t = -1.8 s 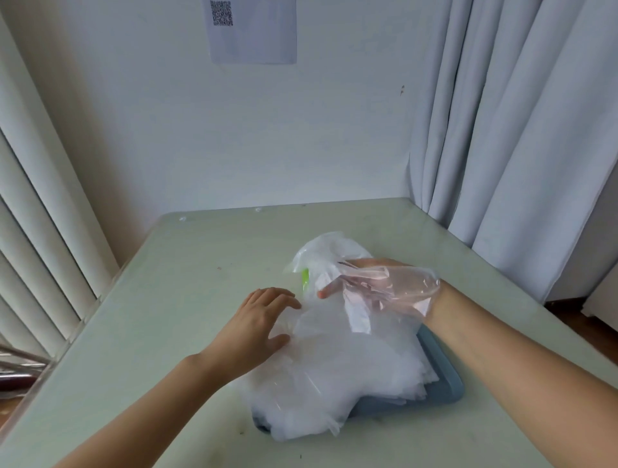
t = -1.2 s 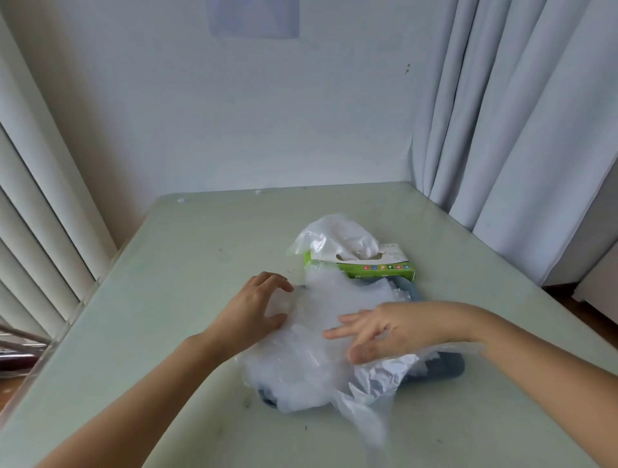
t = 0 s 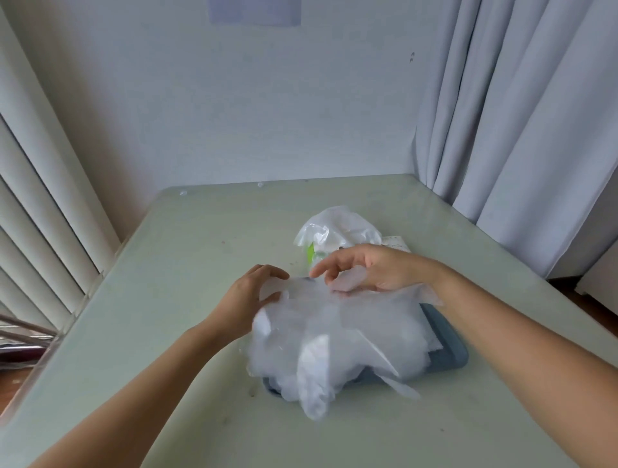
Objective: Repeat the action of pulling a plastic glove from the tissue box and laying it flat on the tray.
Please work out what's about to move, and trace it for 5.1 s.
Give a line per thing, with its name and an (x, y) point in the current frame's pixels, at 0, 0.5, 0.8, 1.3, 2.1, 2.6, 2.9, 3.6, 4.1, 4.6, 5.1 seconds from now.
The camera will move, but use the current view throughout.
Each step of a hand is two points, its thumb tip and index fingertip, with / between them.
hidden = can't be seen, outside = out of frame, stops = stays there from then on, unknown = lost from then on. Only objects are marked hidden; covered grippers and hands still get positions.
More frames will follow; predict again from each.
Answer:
clear plastic glove: (352, 328) (333, 329) (327, 322) (337, 326) (344, 323) (336, 320) (335, 323) (332, 324) (341, 327) (333, 327) (328, 324)
left hand: (279, 298)/(287, 278) (270, 294)/(272, 315) (280, 268)/(249, 297) (335, 283)/(338, 287) (330, 326)/(333, 291) (323, 300)/(308, 295) (323, 277)/(314, 318) (250, 302)/(275, 300) (348, 342)/(345, 302) (303, 336)/(299, 347) (279, 297)/(292, 314)
right hand: (336, 289)/(316, 284) (322, 282)/(317, 293) (321, 275)/(311, 284) (326, 284)/(320, 286) (374, 298)/(339, 272) (359, 311)/(352, 319) (352, 294)/(367, 327) (349, 321)/(333, 301) (345, 365)/(320, 333) (347, 369)/(321, 338) (338, 349)/(342, 349)

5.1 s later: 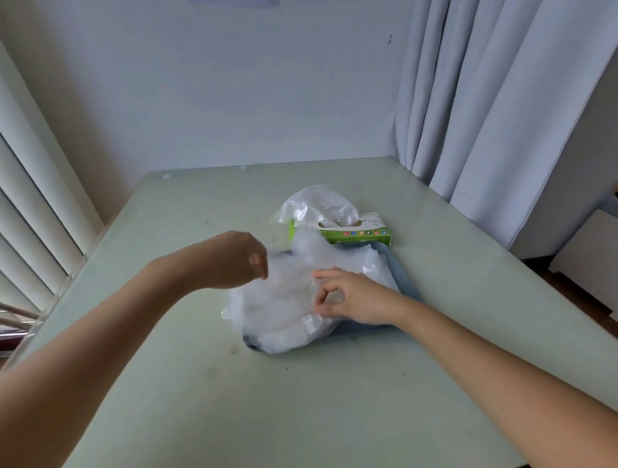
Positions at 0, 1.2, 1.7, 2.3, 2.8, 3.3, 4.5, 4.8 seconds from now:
clear plastic glove: (304, 290) (320, 292) stops
clear plastic glove: (318, 206) (318, 206) (318, 206) (315, 184) (329, 183) (350, 163) (355, 222) (351, 253)
left hand: (257, 264)/(269, 278) (276, 338)/(277, 271) (294, 209)/(284, 217) (326, 198)/(316, 209) (318, 187)/(314, 187) (312, 195)/(306, 201) (337, 206)/(361, 210) (341, 219)/(354, 231)
right hand: (313, 311)/(316, 311) (363, 314)/(358, 264) (344, 205)/(351, 191) (325, 175)/(331, 178) (349, 174)/(349, 164) (390, 147)/(389, 148) (418, 203)/(425, 192) (358, 228)/(335, 198)

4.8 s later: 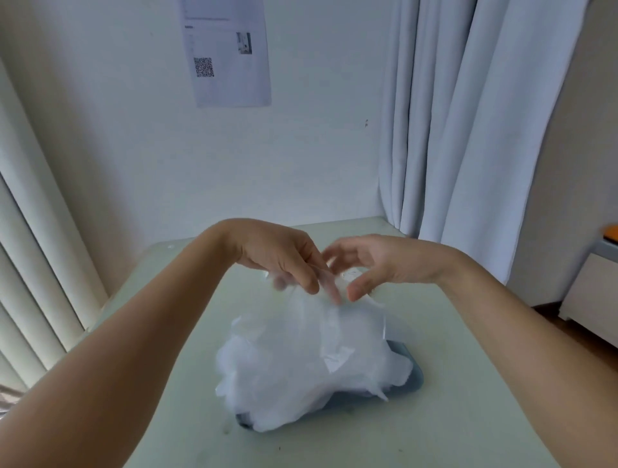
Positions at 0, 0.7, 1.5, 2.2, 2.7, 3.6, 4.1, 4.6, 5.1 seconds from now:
clear plastic glove: (333, 323) (308, 250) (345, 255) (360, 263) (332, 331) (320, 353) (317, 362) (298, 359) (304, 360)
left hand: (320, 293)/(335, 302) (315, 217)/(322, 229) (303, 279)/(308, 284) (375, 333)/(331, 248) (310, 290)/(326, 310) (319, 300)/(315, 288) (330, 365)/(328, 328) (212, 335)/(228, 320) (271, 272)/(258, 281)
right hand: (338, 300)/(317, 271) (291, 300)/(321, 213) (370, 234)/(342, 226) (369, 249)/(367, 208) (364, 273)/(344, 265) (344, 335)/(349, 338) (335, 316)/(322, 305) (323, 377)/(308, 330) (294, 272)/(302, 256)

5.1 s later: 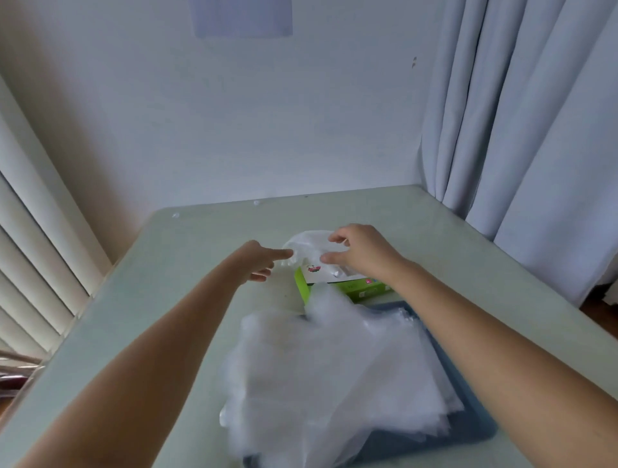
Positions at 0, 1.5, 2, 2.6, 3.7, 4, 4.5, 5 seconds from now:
clear plastic glove: (314, 246) (310, 243) (366, 270) (331, 254) (396, 284) (350, 254) (288, 334) (327, 368)
left hand: (291, 255)/(274, 264) (319, 143)/(313, 154) (348, 259)/(343, 270) (334, 218)/(349, 235) (341, 275)/(339, 275) (294, 235)/(285, 244) (331, 240)/(305, 249) (299, 347)/(289, 352)
right hand: (319, 258)/(328, 236) (330, 254)/(370, 240) (396, 258)/(391, 264) (353, 260)/(353, 197) (419, 253)/(410, 258) (380, 194)/(400, 209) (309, 296)/(272, 284) (361, 326)/(342, 328)

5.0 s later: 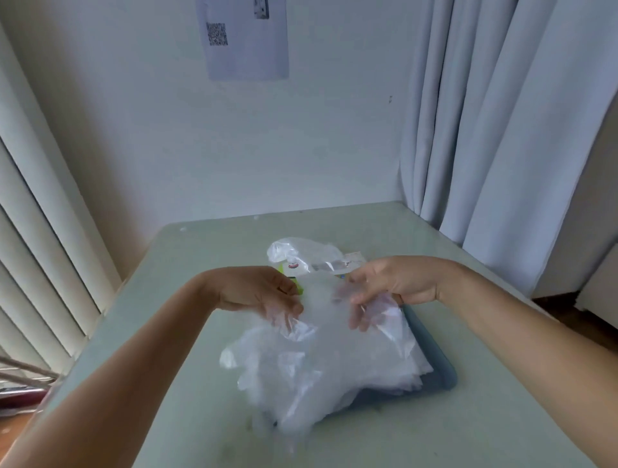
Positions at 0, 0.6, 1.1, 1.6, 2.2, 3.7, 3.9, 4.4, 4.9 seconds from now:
clear plastic glove: (323, 343) (323, 346) (338, 347) (339, 345) (340, 350) (329, 347) stops
clear plastic glove: (309, 254) (309, 254) (309, 254) (309, 254) (309, 254) (309, 254) (298, 246) (311, 230) (327, 247)
left hand: (303, 319)/(295, 321) (292, 312)/(277, 295) (352, 363)/(343, 320) (353, 356)/(339, 312) (348, 359)/(341, 314) (294, 254)/(281, 272) (301, 254)/(288, 264) (303, 267)/(303, 257) (319, 238)/(317, 242)
right hand: (350, 303)/(335, 305) (380, 318)/(382, 318) (369, 298)/(380, 301) (363, 304)/(368, 299) (377, 275)/(369, 272) (307, 268)/(315, 246) (308, 263)/(317, 266) (328, 217)/(324, 224) (338, 221)/(332, 240)

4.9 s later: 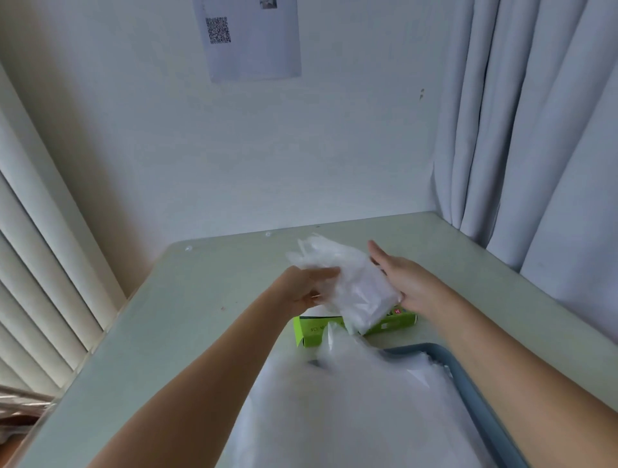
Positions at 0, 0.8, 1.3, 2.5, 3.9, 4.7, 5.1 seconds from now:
clear plastic glove: (348, 280) (344, 288) (352, 275) (354, 289) (329, 332) (355, 371) (357, 386)
left hand: (337, 268)/(334, 273) (290, 247)/(286, 264) (299, 227)/(317, 223) (281, 272)/(279, 280) (274, 253)/(307, 243) (319, 374)/(334, 329) (314, 359)/(318, 391)
right hand: (360, 247)/(354, 269) (404, 297)/(406, 294) (373, 250)/(381, 253) (415, 282)/(419, 287) (565, 290)/(390, 299) (438, 401)/(377, 335) (411, 381)/(395, 377)

